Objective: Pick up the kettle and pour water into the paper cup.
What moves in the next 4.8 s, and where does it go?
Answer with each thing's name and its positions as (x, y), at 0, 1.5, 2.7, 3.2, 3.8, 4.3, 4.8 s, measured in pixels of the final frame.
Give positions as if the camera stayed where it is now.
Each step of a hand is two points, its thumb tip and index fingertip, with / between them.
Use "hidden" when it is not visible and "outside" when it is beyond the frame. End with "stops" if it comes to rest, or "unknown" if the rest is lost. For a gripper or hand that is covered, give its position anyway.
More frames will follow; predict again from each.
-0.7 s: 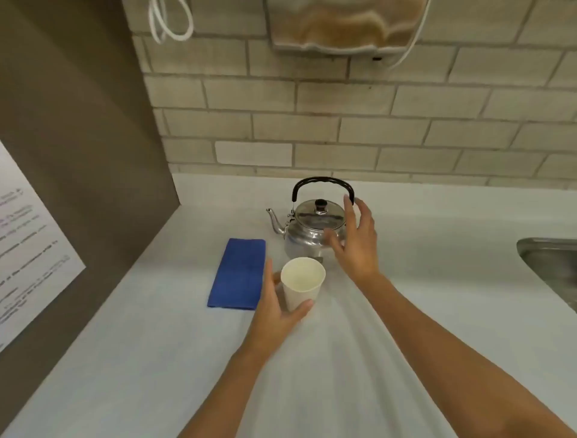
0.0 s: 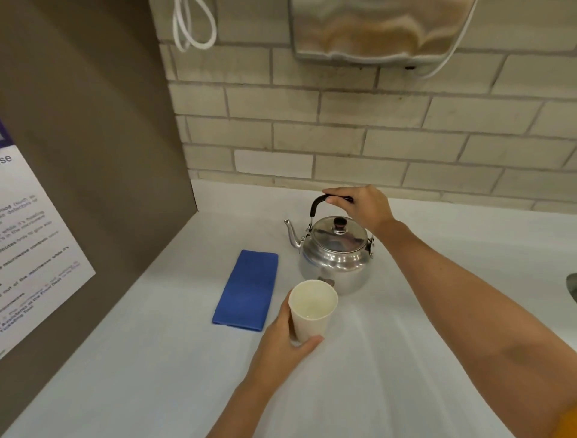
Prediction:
silver kettle with black handle: (336, 253) (434, 294) (440, 291) (435, 289) (432, 287) (430, 285) (427, 284)
left hand: (324, 336)/(301, 291) (324, 336)/(306, 304) stops
right hand: (327, 198)/(326, 192) (340, 240)/(334, 231) (342, 242)/(335, 230) (339, 244)/(332, 231) (337, 245)/(330, 232) stops

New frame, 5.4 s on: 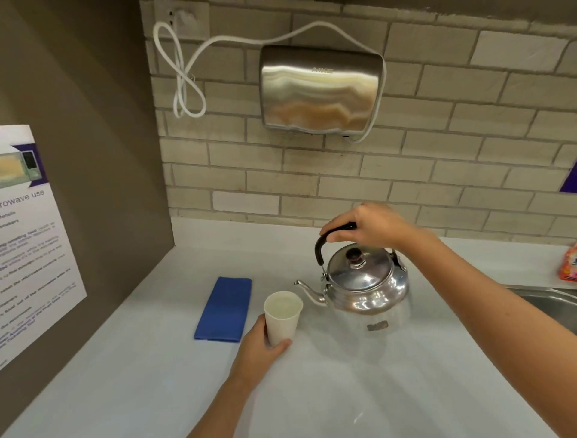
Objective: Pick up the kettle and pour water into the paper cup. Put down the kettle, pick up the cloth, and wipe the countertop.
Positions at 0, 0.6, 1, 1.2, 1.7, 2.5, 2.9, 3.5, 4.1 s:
silver kettle with black handle: (365, 287) (310, 271) (300, 274) stops
folded blue cloth: (225, 309) (225, 309) (225, 309) (225, 309) (228, 309) (209, 372) outside (327, 370) (363, 323)
left hand: (293, 341)/(278, 315) (293, 338)/(279, 312) (293, 338)/(280, 311) (292, 342)/(280, 315) (243, 291)/(243, 278) (226, 352)/(218, 327) (248, 418)/(223, 389) (348, 349)/(331, 325) (379, 310)/(365, 293)
right hand: (325, 236)/(319, 231) (300, 223)/(298, 220) (291, 225)/(289, 224) (293, 230)/(291, 222) (333, 334)/(329, 318) (333, 344)/(330, 326) (382, 345)/(373, 328) (409, 341)/(396, 326) (427, 336)/(419, 320)

